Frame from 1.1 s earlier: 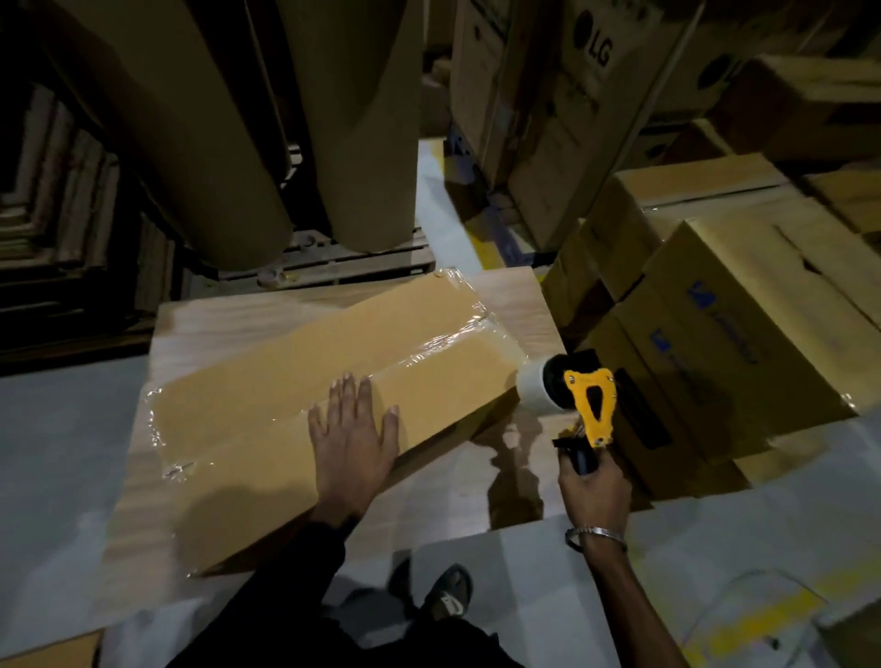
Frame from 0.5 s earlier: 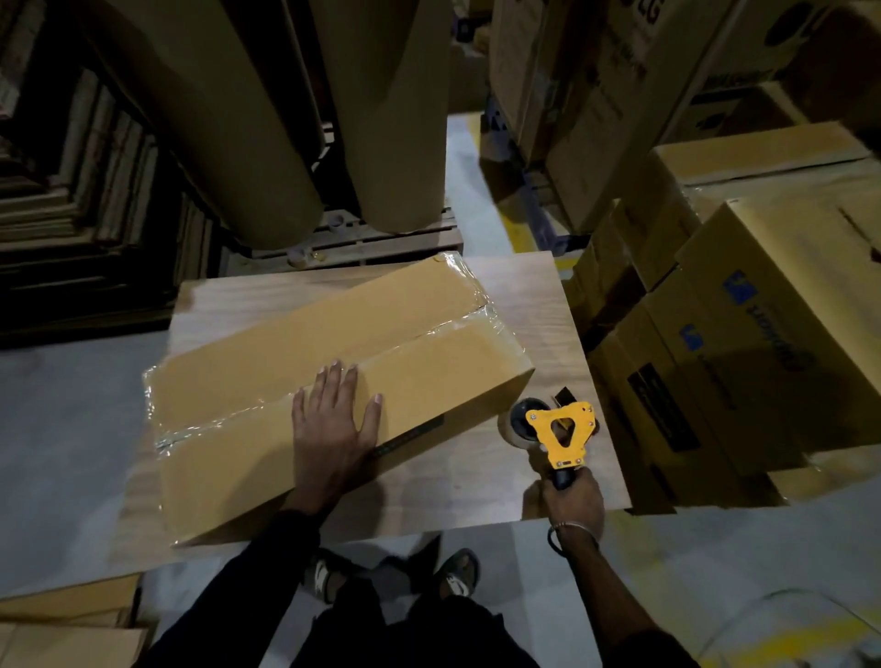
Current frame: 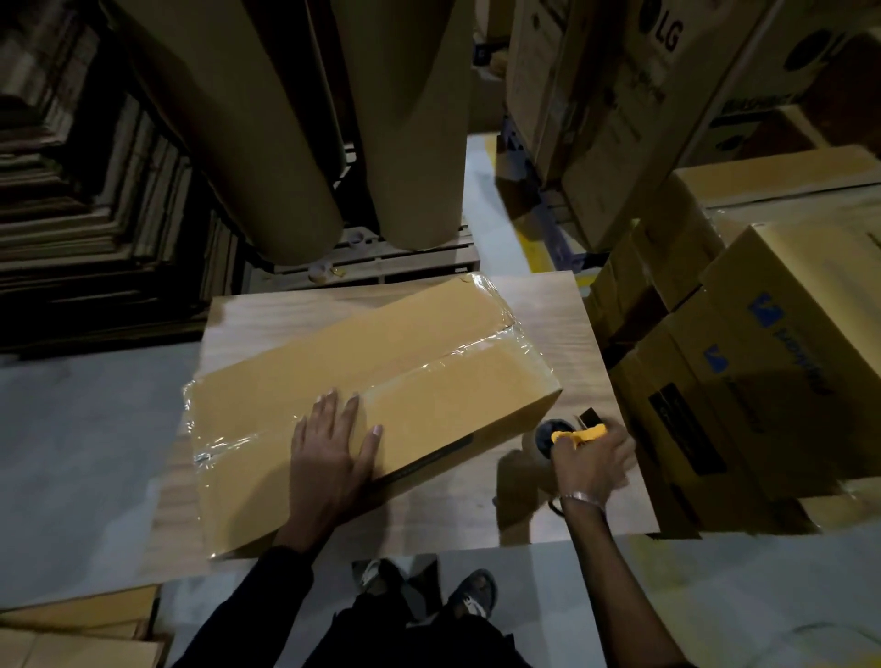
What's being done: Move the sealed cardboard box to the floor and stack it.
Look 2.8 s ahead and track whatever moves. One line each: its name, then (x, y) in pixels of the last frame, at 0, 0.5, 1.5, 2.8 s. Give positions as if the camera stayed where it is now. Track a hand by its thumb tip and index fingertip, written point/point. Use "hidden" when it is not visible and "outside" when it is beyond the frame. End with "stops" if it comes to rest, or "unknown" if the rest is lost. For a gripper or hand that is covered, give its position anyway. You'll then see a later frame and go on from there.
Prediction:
taped cardboard box: (366, 410) (355, 401) (631, 264) outside
left hand: (370, 432)/(349, 399) (256, 428)/(188, 441) (503, 177)/(455, 180) outside
right hand: (560, 442)/(600, 424) (485, 340)/(519, 332) outside outside

